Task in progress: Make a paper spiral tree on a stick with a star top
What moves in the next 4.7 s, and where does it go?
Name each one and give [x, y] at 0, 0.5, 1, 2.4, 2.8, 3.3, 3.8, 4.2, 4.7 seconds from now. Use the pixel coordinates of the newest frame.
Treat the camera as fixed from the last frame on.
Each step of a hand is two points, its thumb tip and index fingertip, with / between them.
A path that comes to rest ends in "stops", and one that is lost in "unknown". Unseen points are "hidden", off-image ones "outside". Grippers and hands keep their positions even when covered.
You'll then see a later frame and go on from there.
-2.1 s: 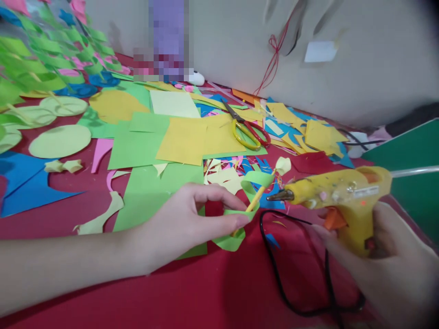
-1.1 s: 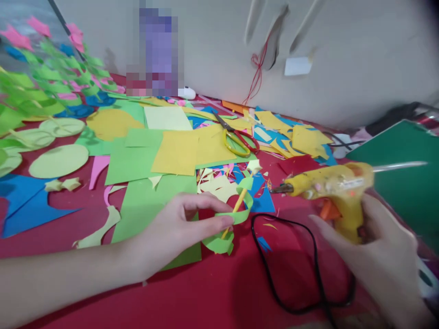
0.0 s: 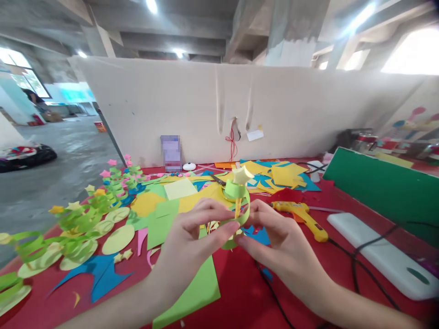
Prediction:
green paper spiral tree on a yellow stick with a star top: [237, 203] [243, 208] [240, 211] [234, 213] [233, 213] [226, 217] [226, 214] stops
left hand: [235, 226]/[237, 230] [243, 229]/[231, 229] [236, 225]/[227, 226] [234, 225]/[219, 209] [234, 220]/[218, 191] [226, 213]/[219, 216] [223, 215]/[218, 212] [222, 215]/[219, 214] [224, 217]/[217, 207]
right hand: [235, 237]/[242, 237] [238, 238]/[245, 241] [235, 240]/[238, 241] [233, 249]/[230, 253] [233, 246]/[233, 248] [237, 247]/[235, 249] [239, 242]/[237, 248] [239, 242]/[240, 251] [241, 241]/[241, 252]

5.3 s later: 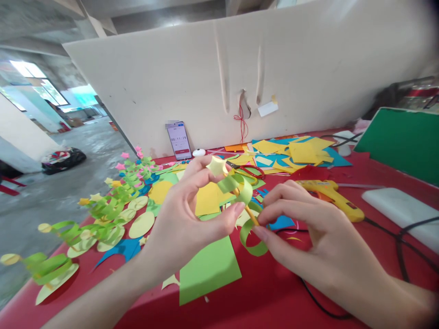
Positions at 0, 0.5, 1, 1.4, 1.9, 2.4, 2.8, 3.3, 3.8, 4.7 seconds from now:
green paper spiral tree on a yellow stick with a star top: [240, 196] [239, 196] [245, 188] [258, 167] [246, 176] [235, 172] [234, 172] [246, 160] [244, 163] [240, 171]
left hand: [239, 204]/[228, 194] [237, 198]/[235, 194] [235, 186]/[225, 156] [231, 183]/[238, 199] [251, 202]/[255, 204] [240, 194]/[246, 192] [240, 193]/[244, 193] [228, 183]/[223, 177] [246, 197]/[237, 194] [248, 200]/[245, 197]
right hand: [261, 226]/[262, 237] [260, 225]/[264, 236] [260, 217]/[265, 226] [265, 194]/[262, 200] [253, 209]/[250, 209] [253, 208]/[250, 214] [252, 212]/[252, 217] [257, 202]/[260, 208] [256, 209]/[258, 215] [254, 215]/[251, 222]

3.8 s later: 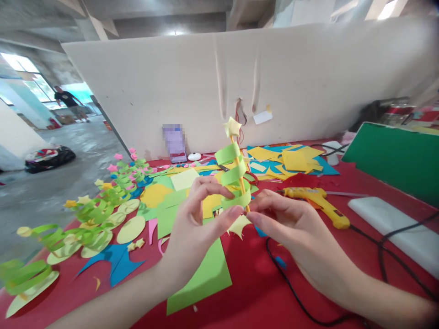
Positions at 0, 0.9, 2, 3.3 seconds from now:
green paper spiral tree on a yellow stick with a star top: [237, 170] [233, 178] [234, 179] [245, 218]
left hand: [237, 203]/[229, 200] [239, 207]/[237, 204] [245, 209]/[239, 202] [250, 244]/[244, 242]
right hand: [247, 215]/[249, 221] [245, 221]/[242, 229] [246, 217]/[246, 224] [319, 199]/[318, 194]

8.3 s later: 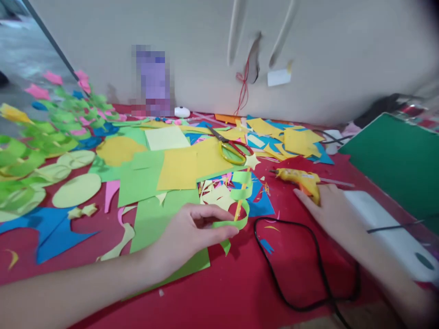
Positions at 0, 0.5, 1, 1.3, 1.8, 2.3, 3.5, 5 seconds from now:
green paper spiral tree on a yellow stick with a star top: [241, 195] [262, 143] [314, 146] [302, 134] [302, 138] [285, 142] [280, 143] [274, 157]
yellow hot glue gun: [305, 181] [328, 186] stops
left hand: [240, 228]/[234, 223] [267, 206]/[263, 197] [305, 236]/[299, 217] [310, 239]/[278, 216] unknown
right hand: [297, 189]/[308, 195] [270, 225]/[263, 236] unknown

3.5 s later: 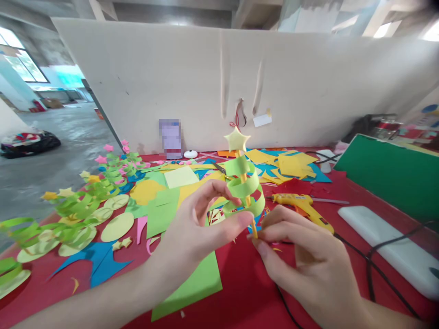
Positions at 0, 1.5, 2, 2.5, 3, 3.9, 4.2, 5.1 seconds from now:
green paper spiral tree on a yellow stick with a star top: [245, 185] [245, 192] [259, 176] [239, 190] [244, 191] [254, 179] [250, 182] [250, 179]
left hand: [251, 211]/[247, 189] [251, 219]/[249, 212] [227, 196]/[238, 192] [228, 223]/[239, 217] [235, 224]/[248, 219] [239, 208]/[244, 191] [227, 193]/[232, 198] [237, 196]/[235, 184]
right hand: [262, 238]/[261, 253] [252, 236]/[248, 244] [258, 217]/[258, 217] [253, 225]/[257, 231] [254, 226]/[258, 236] [255, 215]/[252, 219] [254, 217]/[251, 226] [254, 219]/[249, 228]

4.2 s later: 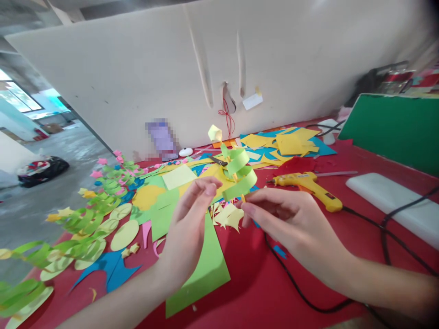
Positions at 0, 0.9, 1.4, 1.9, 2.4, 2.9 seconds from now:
green paper spiral tree on a yellow stick with a star top: [235, 171] [234, 168] [245, 159] [238, 167] [236, 170] [241, 169]
left hand: [213, 188]/[219, 191] [222, 188]/[221, 176] [211, 185]/[220, 181] [227, 194]/[235, 187] [230, 195]/[239, 194] [230, 194]/[241, 186]
right hand: [243, 208]/[242, 218] [243, 209]/[240, 220] [247, 192]/[243, 204] [241, 200]/[243, 215] [242, 202]/[243, 222] [245, 195]/[245, 215]

